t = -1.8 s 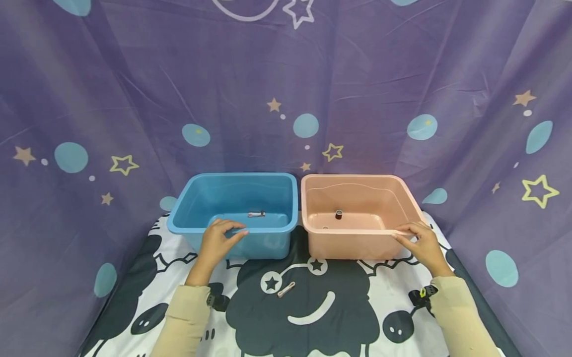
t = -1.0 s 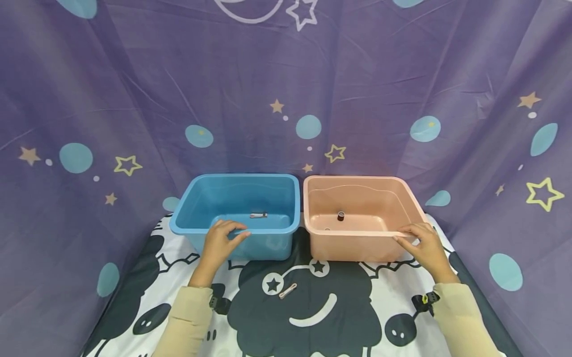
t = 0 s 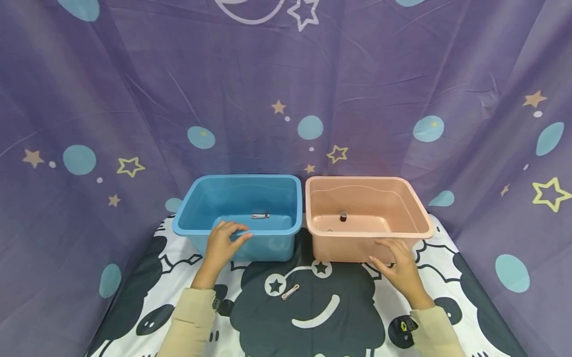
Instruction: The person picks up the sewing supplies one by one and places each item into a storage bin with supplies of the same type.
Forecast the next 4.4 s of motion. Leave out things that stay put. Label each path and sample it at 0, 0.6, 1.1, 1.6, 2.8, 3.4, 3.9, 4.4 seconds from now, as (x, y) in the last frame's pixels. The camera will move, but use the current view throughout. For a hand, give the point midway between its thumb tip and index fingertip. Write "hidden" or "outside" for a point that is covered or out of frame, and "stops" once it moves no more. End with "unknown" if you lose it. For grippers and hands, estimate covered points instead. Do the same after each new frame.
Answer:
right hand: (367, 251) (351, 264) (341, 273) (330, 277) (302, 286) (293, 286) (288, 288) (287, 289)

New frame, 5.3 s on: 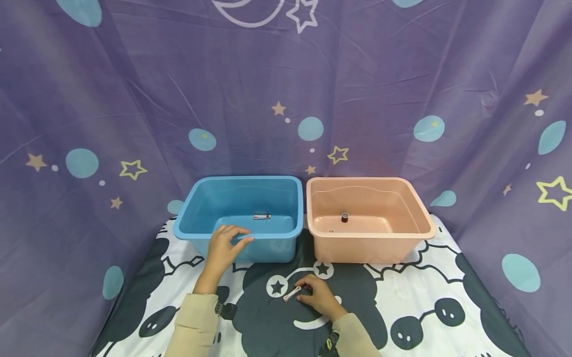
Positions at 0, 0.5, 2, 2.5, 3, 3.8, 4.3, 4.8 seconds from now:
pink thread snips: (292, 294) (292, 293) (292, 293) (292, 294) (292, 288) (291, 282) (291, 277) (293, 271)
right hand: (289, 292) (289, 292) (290, 294) (290, 294) (291, 289) (289, 284) (288, 279) (291, 273)

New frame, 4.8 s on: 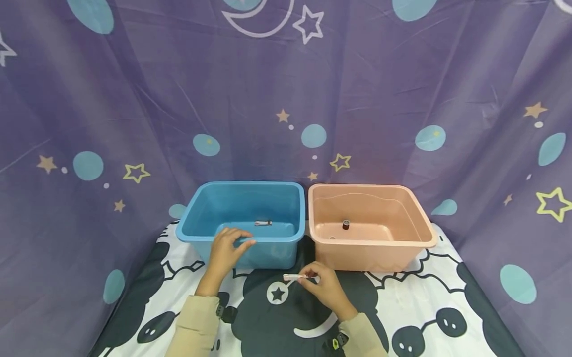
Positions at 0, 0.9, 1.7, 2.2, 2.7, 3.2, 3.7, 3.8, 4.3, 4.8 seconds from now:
pink thread snips: (295, 277) (296, 270) (297, 264) (300, 255) (302, 247) (303, 238) (299, 233) (299, 233) (292, 230) (290, 226)
right hand: (292, 279) (294, 272) (295, 267) (298, 258) (301, 249) (301, 241) (298, 235) (297, 235) (291, 231) (289, 228)

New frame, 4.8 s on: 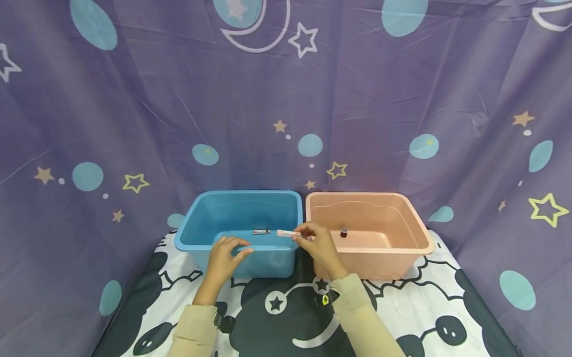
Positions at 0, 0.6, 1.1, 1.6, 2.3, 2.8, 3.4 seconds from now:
pink thread snips: (288, 233) (281, 231) (277, 229) (276, 228) hidden hidden hidden
right hand: (286, 235) (280, 232) (275, 229) (274, 229) (271, 229) (273, 229) (285, 232)

